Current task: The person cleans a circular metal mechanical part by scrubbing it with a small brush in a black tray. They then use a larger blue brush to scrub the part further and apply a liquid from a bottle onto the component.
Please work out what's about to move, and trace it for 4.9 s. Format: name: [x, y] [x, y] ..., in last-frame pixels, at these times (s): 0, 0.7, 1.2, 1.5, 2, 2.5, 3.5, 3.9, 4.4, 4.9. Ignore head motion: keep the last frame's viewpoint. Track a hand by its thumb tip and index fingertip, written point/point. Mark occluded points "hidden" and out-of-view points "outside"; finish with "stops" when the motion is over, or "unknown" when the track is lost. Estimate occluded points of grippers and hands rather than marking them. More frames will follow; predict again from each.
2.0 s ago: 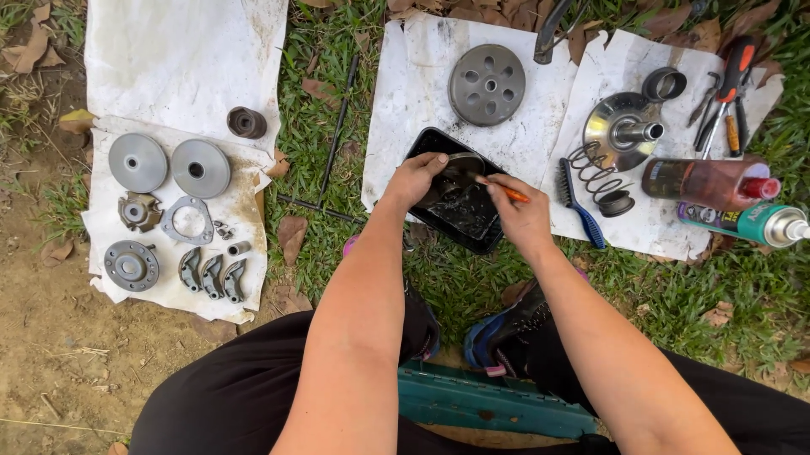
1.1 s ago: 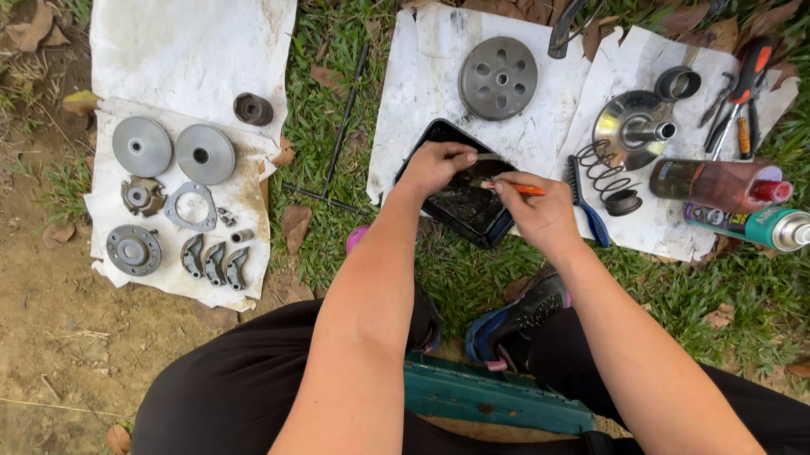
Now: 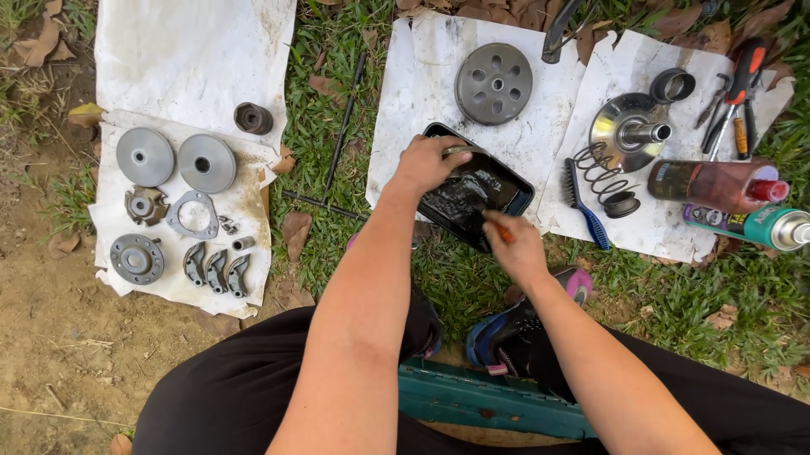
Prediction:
round steel pulley disc with hollow hub: [463, 164] [472, 192] [472, 190] [474, 190] [472, 185] [458, 189] [452, 189] [448, 190] [449, 189] [448, 183]
small orange-handled paintbrush: [497, 226] [528, 213] [525, 204] [525, 207] [556, 221] [487, 255] [500, 189] [505, 189] [505, 186] [492, 229]
left hand: [469, 153]/[465, 146] [444, 201]/[445, 187] [473, 214]/[468, 181] [469, 204]/[469, 182] [473, 201]/[465, 177] [440, 206]/[444, 189] [439, 200]/[440, 180] [439, 197]/[437, 182] [443, 191]/[438, 183] [451, 189]/[441, 185]
right hand: [484, 225]/[483, 213] [521, 211]/[515, 205] [516, 199]/[510, 193] [512, 203]/[507, 195] [571, 213]/[553, 214] [481, 254]/[476, 242] [502, 181]/[489, 178] [501, 181]/[495, 175] [497, 180]/[492, 177] [485, 226]/[484, 214]

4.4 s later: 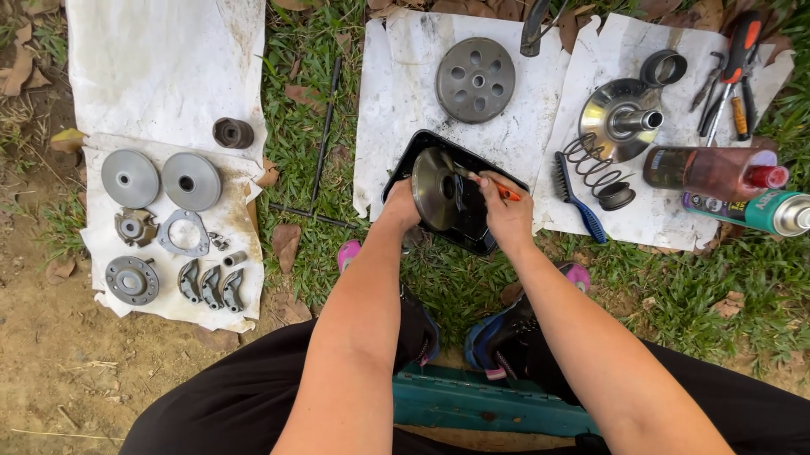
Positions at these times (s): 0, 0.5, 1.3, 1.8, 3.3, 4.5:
small orange-handled paintbrush: [491, 185] [481, 230] [479, 240] [460, 254] [475, 219] [476, 214]
left hand: [431, 192]/[427, 183] [438, 189]/[429, 186] [433, 189]/[425, 187] [431, 189]/[422, 189] [430, 205]/[428, 201] [435, 200]/[425, 184]
right hand: [482, 180]/[477, 176] [474, 227]/[472, 214] [474, 242]/[471, 229] [454, 255]/[447, 239] [465, 219]/[458, 208] [468, 215]/[462, 205]

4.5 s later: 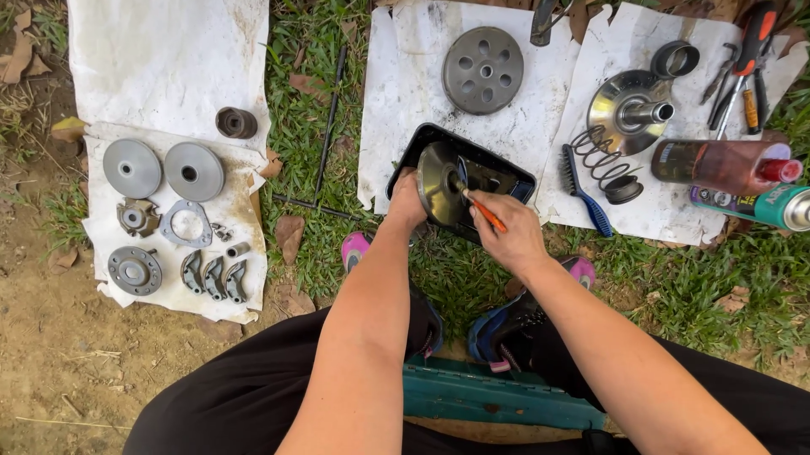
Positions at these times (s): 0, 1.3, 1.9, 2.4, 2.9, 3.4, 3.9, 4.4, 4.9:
small orange-handled paintbrush: [482, 209] [490, 241] [479, 199] [503, 199] [489, 206] [510, 195] [480, 203] [504, 205] [484, 199]
left hand: [440, 194]/[429, 178] [449, 175]/[424, 150] [453, 182]/[437, 159] [440, 182]/[439, 162] [435, 183]/[440, 173] [444, 190]/[441, 180] [434, 177]/[430, 159] [436, 182]/[433, 165] [436, 181]/[427, 160]
right hand: [474, 209]/[468, 199] [484, 238]/[474, 229] [472, 198]/[467, 187] [494, 200]/[488, 192] [478, 205]/[476, 193] [498, 191]/[492, 182] [471, 204]/[468, 192] [492, 209]/[490, 197] [476, 200]/[473, 187]

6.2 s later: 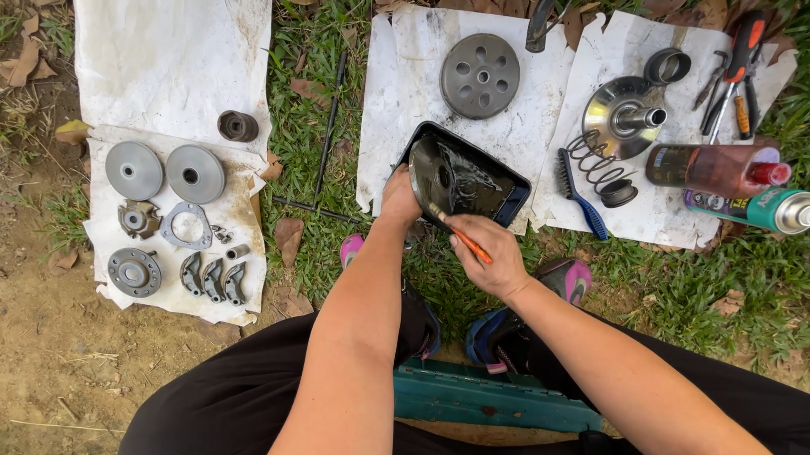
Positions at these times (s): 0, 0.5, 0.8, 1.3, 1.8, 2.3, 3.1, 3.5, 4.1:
round steel pulley disc with hollow hub: [432, 179] [435, 180] [434, 183] [431, 181] [429, 179] [431, 179] [446, 171] [451, 172] [440, 171]
small orange-handled paintbrush: [462, 238] [474, 177] [469, 180] [484, 245] [460, 241] [484, 221] [497, 193] [489, 171] [481, 261]
left hand: [426, 181]/[422, 177] [433, 185]/[430, 177] [435, 185]/[430, 177] [431, 182]/[421, 180] [430, 183]/[418, 172] [427, 183]/[425, 182] [455, 163]/[452, 190] [465, 164]/[460, 192] [448, 160]/[434, 186]
right hand: [450, 236]/[445, 226] [467, 179]/[460, 168] [461, 178]/[455, 168] [478, 246]/[471, 232] [448, 239]/[442, 225] [475, 220]/[471, 206] [490, 191]/[484, 180] [479, 169]/[477, 161] [472, 261]/[469, 253]

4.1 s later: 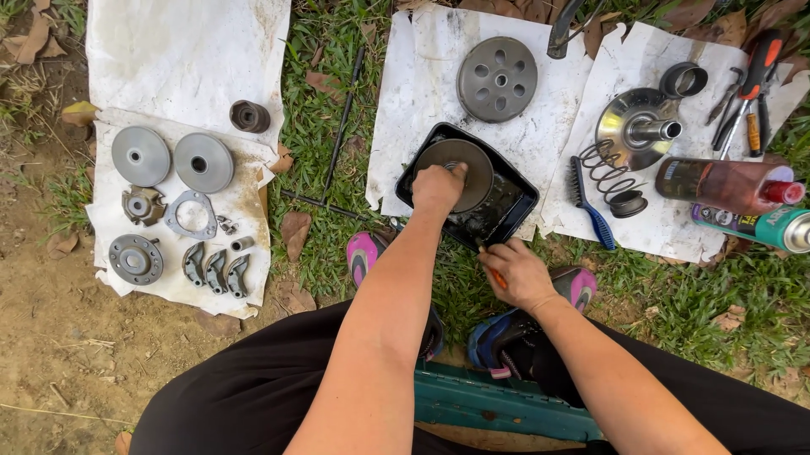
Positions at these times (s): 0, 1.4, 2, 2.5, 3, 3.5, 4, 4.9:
round steel pulley disc with hollow hub: [454, 174] [463, 192] [463, 192] [463, 192] [465, 193] [469, 193] stops
small orange-handled paintbrush: [491, 267] [499, 186] [488, 184] [480, 193] [502, 190] [497, 220] [493, 191] [501, 238]
left hand: [464, 164]/[447, 189] [429, 182]/[427, 171] [432, 181]/[431, 170] [430, 181]/[434, 168] [429, 182]/[435, 168] [429, 185]/[438, 172] [432, 189]/[439, 174] [446, 189]/[447, 166]
right hand: [482, 266]/[480, 259] [491, 188]/[488, 173] [477, 186]/[475, 173] [473, 196]/[469, 182] [500, 192]/[501, 186] [485, 230]/[478, 226] [484, 186]/[476, 197] [491, 238]/[487, 227]

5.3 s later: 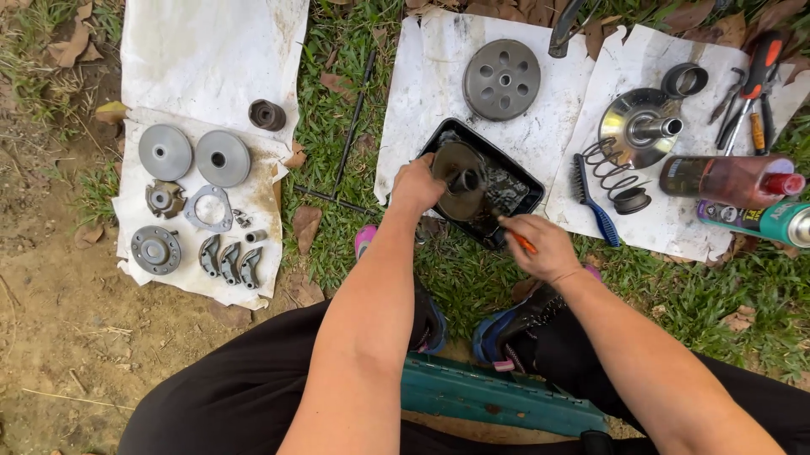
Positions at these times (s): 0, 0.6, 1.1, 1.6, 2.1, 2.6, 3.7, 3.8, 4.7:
round steel pulley disc with hollow hub: [459, 181] [453, 200] [463, 197] [464, 175] [461, 188] [491, 182] [466, 173] [463, 169] [501, 212]
small orange-handled paintbrush: [515, 235] [488, 239] stops
large blue scrub brush: [595, 203] [587, 198] [580, 200] [607, 248] [610, 314] [544, 243] [491, 225] [485, 239] [594, 212]
left hand: [440, 182]/[433, 158] [435, 199]/[428, 186] [434, 221]/[428, 189] [478, 200]/[452, 162] [406, 185]/[414, 162] [419, 178]/[436, 160] [411, 181]/[431, 159] [412, 183]/[430, 158] [418, 171]/[480, 193]
right hand: [506, 235]/[499, 226] [600, 231]/[597, 217] [597, 230]/[594, 230] [627, 278]/[620, 264] [603, 367]/[614, 304] [544, 298]/[553, 253] [499, 266]/[502, 234] [492, 285]/[495, 250] [637, 262]/[620, 218]

